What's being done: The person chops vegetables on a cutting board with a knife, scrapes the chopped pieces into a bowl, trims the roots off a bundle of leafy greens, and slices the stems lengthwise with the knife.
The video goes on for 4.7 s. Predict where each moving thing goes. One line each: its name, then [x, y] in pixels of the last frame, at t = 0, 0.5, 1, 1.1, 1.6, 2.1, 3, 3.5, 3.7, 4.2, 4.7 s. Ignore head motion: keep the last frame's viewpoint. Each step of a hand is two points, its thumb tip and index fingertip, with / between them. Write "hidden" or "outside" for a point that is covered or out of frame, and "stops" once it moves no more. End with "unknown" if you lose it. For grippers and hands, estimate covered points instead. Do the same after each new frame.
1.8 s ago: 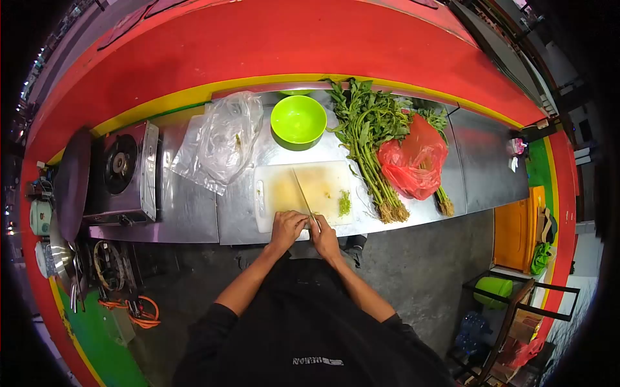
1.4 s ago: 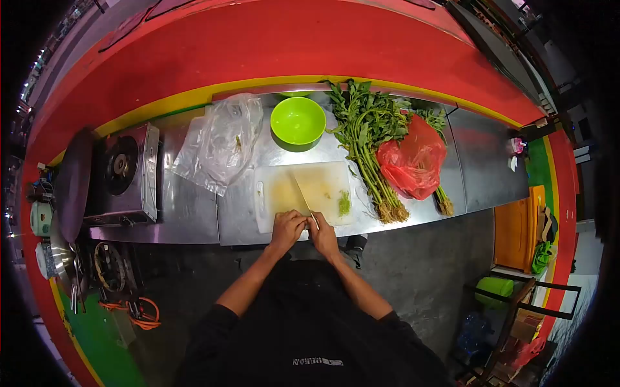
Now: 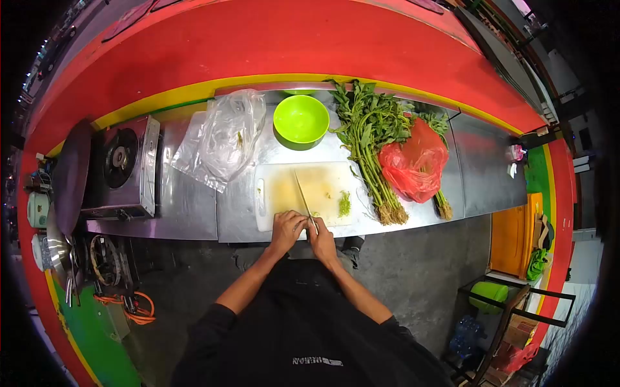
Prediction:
kitchen knife: [307, 204] [305, 202] [306, 200] [305, 202] [331, 205] [314, 211] [310, 208] [307, 202] [308, 206] [308, 202] [306, 201]
right hand: [310, 224]/[312, 219] [309, 223]/[312, 218] [308, 220]/[310, 216] [310, 220]/[312, 217] [335, 228]/[335, 223] [322, 235]/[321, 224] [317, 229]/[316, 220] [315, 223]/[313, 214] [316, 227]/[315, 217] [315, 225]/[314, 217] [313, 223]/[312, 214]

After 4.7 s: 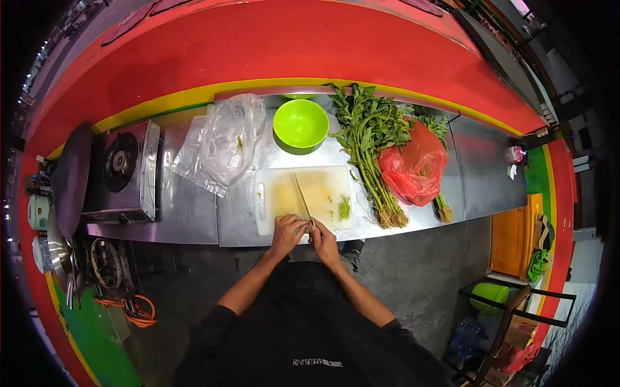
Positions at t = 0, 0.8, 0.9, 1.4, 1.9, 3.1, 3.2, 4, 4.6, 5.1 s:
kitchen knife: [306, 205] [308, 209] [309, 210] [308, 211] [305, 207] [313, 213] [313, 212] [333, 206] [359, 210] [350, 205]
left hand: [307, 227]/[307, 223] [306, 228]/[305, 224] [306, 228]/[305, 224] [306, 227]/[306, 224] [307, 227]/[307, 223] [306, 223]/[306, 220] [307, 224]/[306, 220] [307, 225]/[307, 216] [317, 225]/[314, 205] [334, 231]/[323, 196]
right hand: [313, 227]/[312, 218] [314, 231]/[312, 222] [314, 232]/[313, 223] [314, 233]/[313, 223] [312, 229]/[312, 219] [321, 234]/[323, 225] [321, 234]/[323, 224] [337, 229]/[336, 222] [358, 230]/[358, 224] [352, 225]/[351, 219]

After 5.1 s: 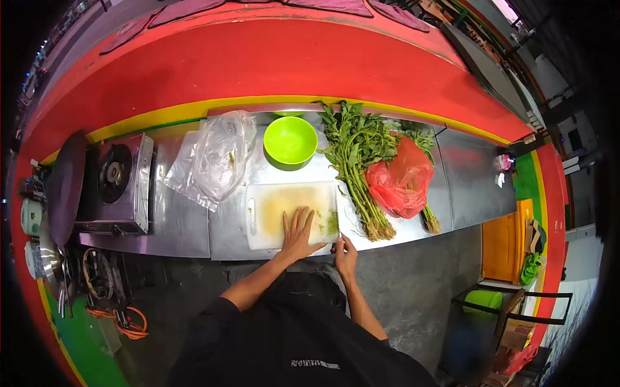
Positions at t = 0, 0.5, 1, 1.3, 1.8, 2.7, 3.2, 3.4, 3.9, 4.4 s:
kitchen knife: [338, 219] [338, 221] [331, 223] [336, 224] [335, 231] [365, 219] [354, 224] [351, 216] [348, 205] [354, 208]
chopped green vegetable pieces: [332, 223] [331, 223] [326, 224] [324, 223] [324, 223] [327, 223] [318, 224] [319, 222] [328, 222] [332, 221]
left hand: [324, 245]/[312, 211] [323, 230]/[312, 208] [317, 239]/[310, 212] [315, 238]/[308, 213] [302, 236]/[296, 220] [287, 225]/[278, 222] [260, 217]/[244, 222] [260, 216]/[245, 224] [261, 219]/[255, 232] [269, 222]/[254, 230]
right hand: [340, 238]/[339, 233] [341, 239]/[340, 234] [333, 242]/[332, 236] [336, 243]/[336, 239] [331, 239]/[332, 239] [370, 237]/[371, 234] [360, 241]/[355, 238] [356, 235]/[351, 234] [349, 222]/[346, 222] [351, 220]/[350, 225]

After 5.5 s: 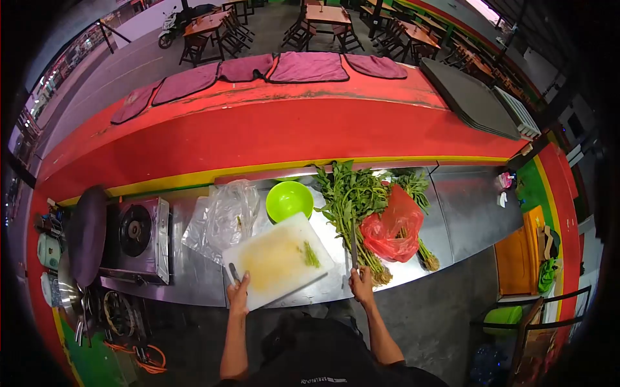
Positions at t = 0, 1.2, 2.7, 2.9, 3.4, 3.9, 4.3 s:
kitchen knife: [355, 253] [274, 230] [295, 220] [298, 213] [285, 218] [319, 220] [342, 258]
white cutting board: [278, 260] [247, 233] [243, 234] [241, 232] [236, 230] [249, 244] [283, 281]
chopped green vegetable pieces: [310, 255] [280, 207] [288, 205] stops
left hand: [249, 275]/[243, 285] [233, 248]/[232, 250] [232, 255]/[234, 268] [231, 254]/[232, 267] [228, 254]/[230, 270] [227, 264]/[222, 279] [254, 285]/[240, 294]
right hand: [353, 269]/[355, 270] [287, 242]/[287, 242] [302, 229]/[300, 231] [305, 224]/[302, 228] [299, 229]/[297, 234] [321, 236]/[320, 243] [337, 273]/[337, 283]

